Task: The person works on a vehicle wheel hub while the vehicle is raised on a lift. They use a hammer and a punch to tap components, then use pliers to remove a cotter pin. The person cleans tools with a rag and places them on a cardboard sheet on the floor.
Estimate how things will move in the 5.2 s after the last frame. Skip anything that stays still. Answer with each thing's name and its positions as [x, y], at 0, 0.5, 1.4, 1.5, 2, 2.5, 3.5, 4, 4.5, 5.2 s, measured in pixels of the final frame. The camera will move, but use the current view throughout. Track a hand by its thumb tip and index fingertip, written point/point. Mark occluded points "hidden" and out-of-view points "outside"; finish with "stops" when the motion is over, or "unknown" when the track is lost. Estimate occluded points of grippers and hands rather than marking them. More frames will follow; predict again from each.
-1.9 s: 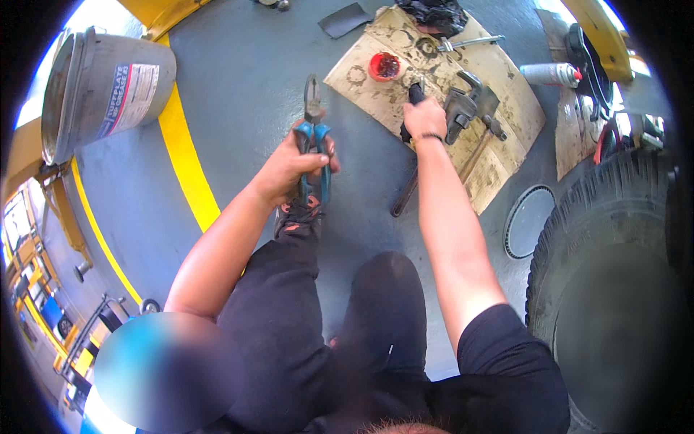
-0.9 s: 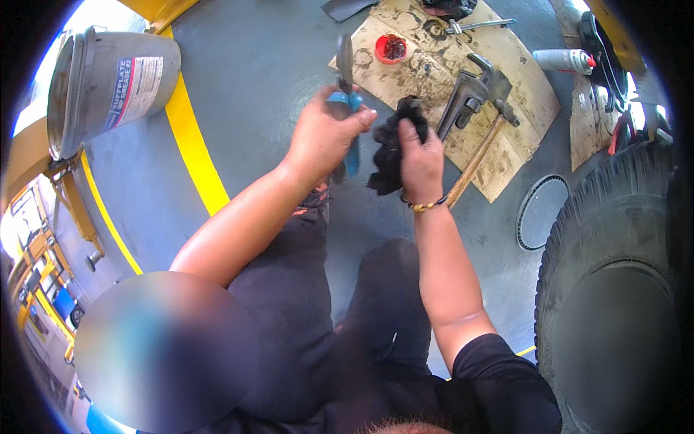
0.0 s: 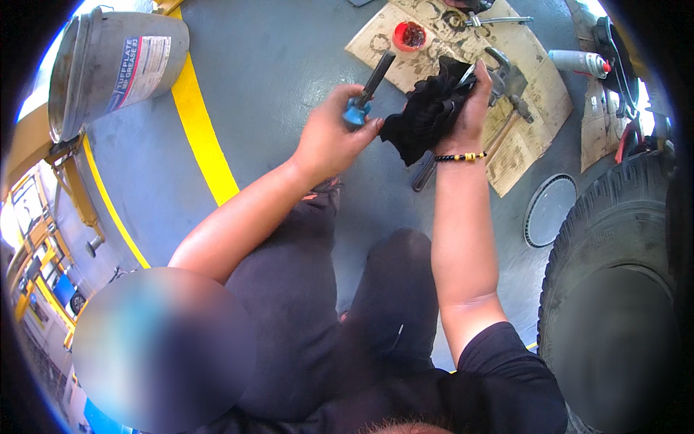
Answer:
blue-handled pliers: [359, 107] [381, 112] [362, 109] [374, 115] [227, 256] outside hidden hidden hidden hidden
black rag: [426, 113] [421, 83] [417, 109] [418, 107] [454, 96] [484, 111] [508, 127] [506, 124] [456, 133] [466, 161]
small steel punch: [466, 75] [455, 78] [439, 75] [421, 87] [243, 240] hidden hidden hidden hidden hidden
chrome sliding T-handle bar: [500, 20] [500, 20] [500, 20] [500, 20] [500, 20] [500, 20] [500, 20] [500, 20] [500, 20] [505, 47]
large pipe wrench: [488, 95] [488, 95] [488, 95] [488, 95] [488, 95] [488, 95] [488, 95] [488, 94] [502, 100] [502, 100]
left hand: [377, 124]/[364, 101] [388, 124]/[381, 98] [390, 128]/[379, 102] [396, 136]/[386, 106] [252, 280]/[229, 249] outside [382, 194]/[382, 167] [431, 165]/[420, 147] [455, 97]/[452, 89] [468, 75]/[464, 74]
right hand: [484, 65]/[443, 57] [488, 82]/[438, 45] [448, 93]/[433, 72] [450, 98]/[442, 75] [403, 113]/[414, 90] [436, 196]/[429, 172] [510, 128]/[525, 136] [513, 132]/[520, 139] [456, 140]/[468, 146] [473, 166]/[481, 165]

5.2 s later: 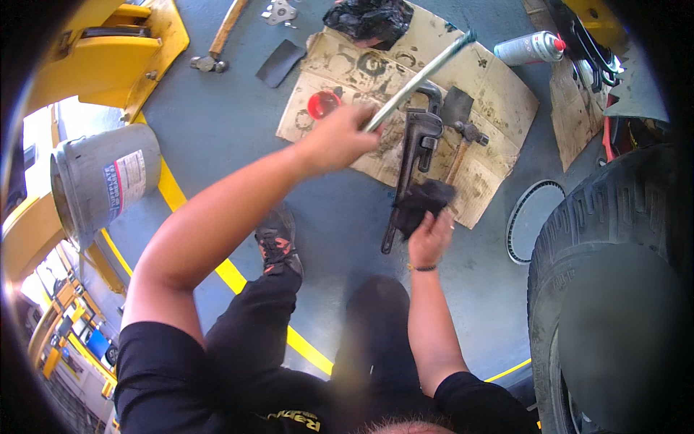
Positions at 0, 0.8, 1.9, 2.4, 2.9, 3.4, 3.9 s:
black rag: [421, 206] [416, 79] [420, 165] [365, 227] [370, 234] [368, 238] [342, 243]
chrome sliding T-handle bar: [412, 87] [364, 177] [342, 201] [261, 163] [226, 205] [240, 183] [237, 177]
left hand: [379, 137]/[379, 134] [349, 230]/[353, 224] [304, 241]/[309, 229] [308, 212]/[314, 197] [281, 210]/[284, 197] [267, 178]/[282, 148] [253, 160]/[282, 150]
right hand: [428, 211]/[438, 206] [440, 62]/[413, 57] [418, 151]/[399, 138] [398, 203]/[372, 180] [420, 217]/[386, 188] [418, 217]/[384, 186] [385, 206]/[350, 196]

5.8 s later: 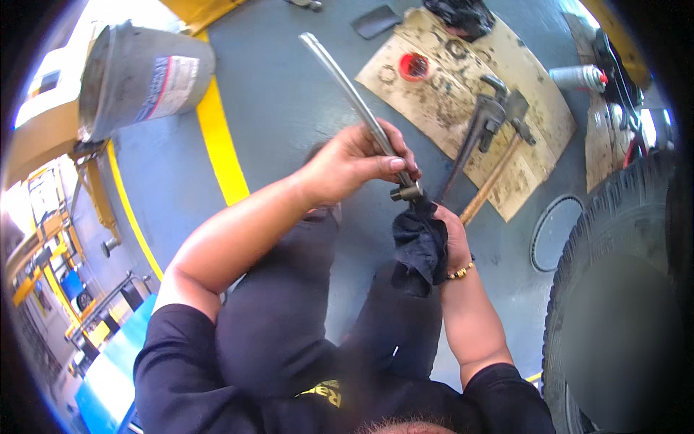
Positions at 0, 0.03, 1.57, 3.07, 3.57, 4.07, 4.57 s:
black rag: [419, 250] [419, 247] [483, 113] stops
wooden-handled ball-peen hammer: [494, 177] [494, 177] [494, 177] [511, 174] [485, 188] stops
dark gray sandpaper piece: [375, 22] [375, 22] [375, 22] [379, 114] [440, 118] [431, 119] [462, 92]
right hand: [431, 202]/[408, 198] [434, 200]/[412, 198] [499, 234]/[489, 228] [503, 182]/[513, 183] [469, 183]/[495, 189] stops

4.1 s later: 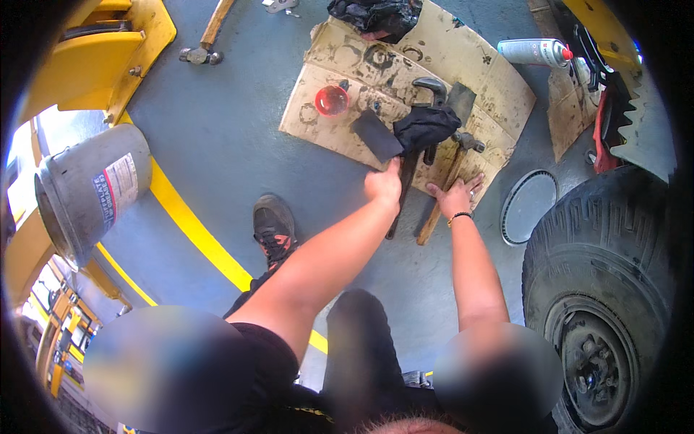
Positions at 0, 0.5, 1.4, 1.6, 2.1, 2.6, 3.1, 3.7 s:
black rag: [425, 127] [425, 127] [410, 200] [375, 209] [277, 165] [274, 130] [338, 81] [410, 61]
large pipe wrench: [411, 158] [411, 158] [386, 237] [369, 247] [320, 219] [373, 199] [369, 198] [380, 196]
wooden-handled ball-peen hammer: [447, 188] [447, 188] [441, 161] [417, 175] [408, 259] [423, 309] [425, 298] [438, 294]
dark gray sandpaper piece: [376, 136] [403, 104] [298, 129] stops
left hand: [398, 164]/[379, 175] [397, 130]/[379, 122] [368, 298]/[357, 286] [364, 317]/[352, 306] [343, 277]/[334, 264] [350, 231]/[348, 217] [341, 101]/[312, 75] [368, 235]/[361, 220]
right hand: [429, 186]/[459, 182] [428, 185]/[459, 179] [412, 178]/[424, 181] [388, 192]/[400, 194] [403, 231]/[401, 236] [433, 282]/[425, 280] [439, 267]/[430, 263] [456, 256]/[438, 247]

